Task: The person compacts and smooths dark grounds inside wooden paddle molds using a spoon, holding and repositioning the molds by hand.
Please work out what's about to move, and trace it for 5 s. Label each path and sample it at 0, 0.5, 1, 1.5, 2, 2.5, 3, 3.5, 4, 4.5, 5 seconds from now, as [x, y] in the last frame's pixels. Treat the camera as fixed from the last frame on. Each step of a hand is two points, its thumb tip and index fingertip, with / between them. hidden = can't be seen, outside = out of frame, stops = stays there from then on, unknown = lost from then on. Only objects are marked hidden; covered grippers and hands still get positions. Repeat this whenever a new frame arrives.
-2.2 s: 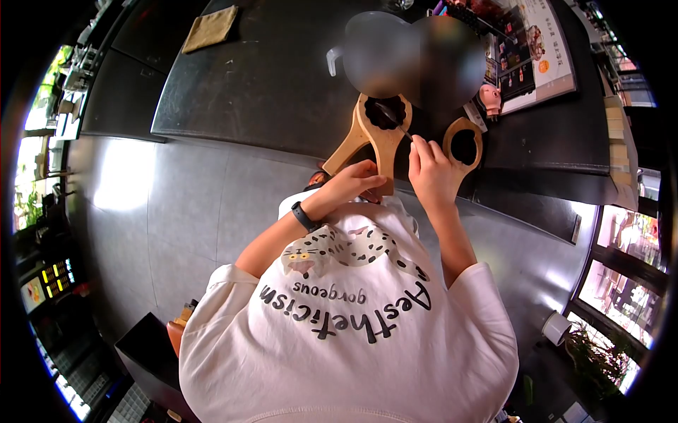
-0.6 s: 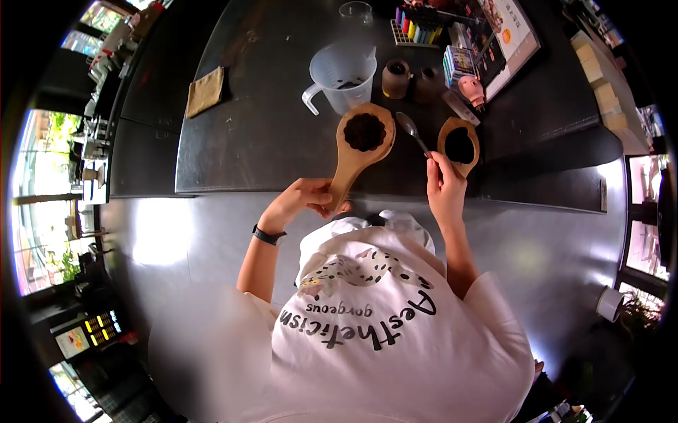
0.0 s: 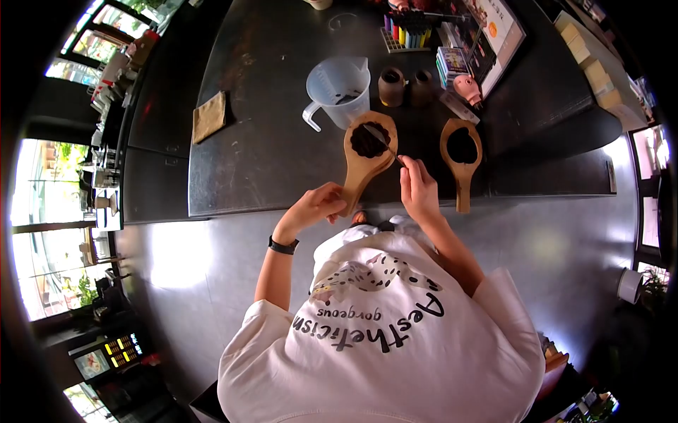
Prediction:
metal spoon: [389, 148] [385, 152] [499, 177] [497, 189] [465, 178] [464, 179] [467, 179] [464, 180] [461, 181] stops
wooden paddle mold with peach-shaped cavity: [462, 159] [462, 159] [462, 159] [452, 171] [441, 183] stops
left hand: [343, 202]/[345, 197] [348, 208]/[339, 193] [442, 222]/[441, 216] [444, 214]/[446, 217] [437, 221]/[438, 221] [440, 216]/[438, 220] stops
right hand: [403, 169]/[402, 158] [402, 175]/[400, 163] [493, 200]/[495, 192] [500, 212]/[502, 200] [476, 197]/[475, 185] stops

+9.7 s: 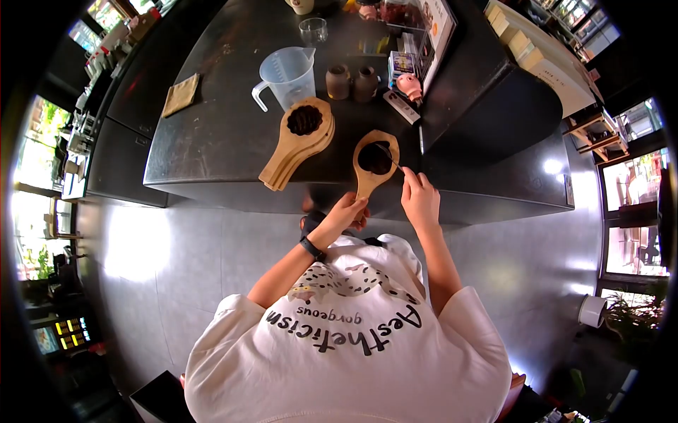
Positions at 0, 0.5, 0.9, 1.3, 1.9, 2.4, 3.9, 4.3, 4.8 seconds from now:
metal spoon: [395, 163] [390, 166] [394, 165] [390, 167] [395, 165] [393, 166] [384, 172] [381, 176] [396, 161]
right hand: [407, 179]/[405, 168] [403, 184]/[401, 173] [405, 184]/[403, 172] [402, 186]/[400, 175] [405, 183]/[404, 172] [405, 183]/[402, 173] [398, 190]/[395, 179] [396, 193]/[392, 183] [408, 179]/[406, 170]

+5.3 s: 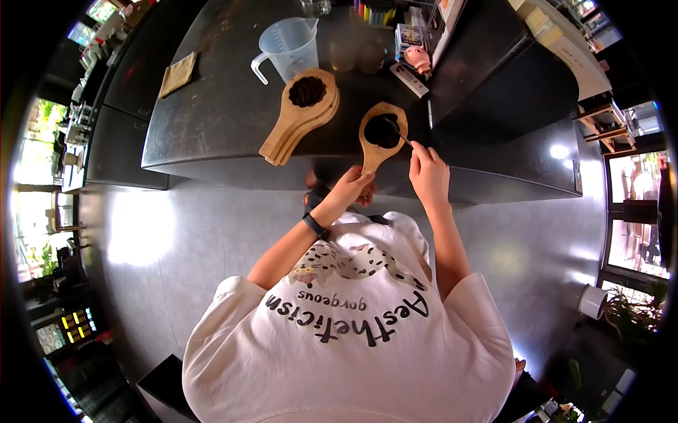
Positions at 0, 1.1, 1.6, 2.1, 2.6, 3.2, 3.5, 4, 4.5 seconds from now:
metal spoon: [402, 135] [401, 138] [407, 135] [395, 143] [403, 138] [393, 144] [395, 142] [392, 147] [389, 150]
right hand: [415, 152]/[413, 143] [414, 156]/[412, 145] [419, 155]/[416, 144] [409, 160]/[406, 150] [414, 158]/[412, 147] [408, 163]/[405, 153] [410, 162]/[407, 152] [407, 164]/[403, 154] [405, 168]/[401, 158]

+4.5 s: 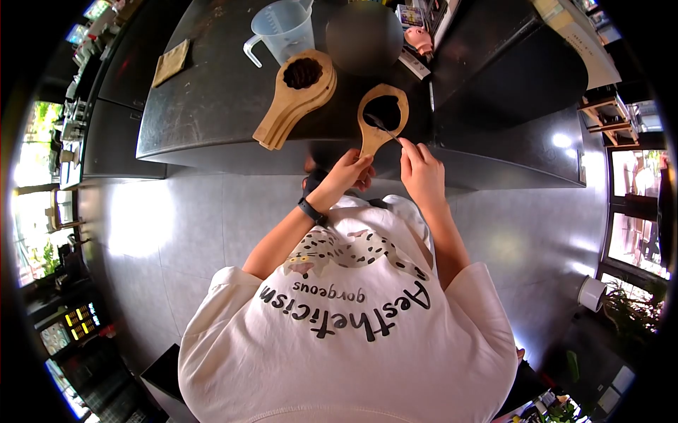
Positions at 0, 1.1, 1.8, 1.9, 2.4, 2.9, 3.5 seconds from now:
metal spoon: [389, 132] [412, 128] [415, 122] [410, 120] [390, 110] [388, 113] [364, 58]
wooden paddle mold with peach-shaped cavity: [379, 124] [380, 124] [296, 81] [287, 79] [285, 81] [289, 78] [292, 83]
left hand: [370, 154]/[370, 161] [369, 155]/[370, 161] [269, 113]/[283, 118] [260, 112]/[274, 116] [255, 105]/[268, 111] [262, 102]/[265, 116] [273, 118]/[257, 118]
right hand: [405, 151]/[401, 141] [418, 147]/[421, 136] [419, 145]/[421, 136] [414, 143]/[417, 134] [393, 133]/[396, 124] [389, 136]/[391, 129] [371, 81]/[372, 74]

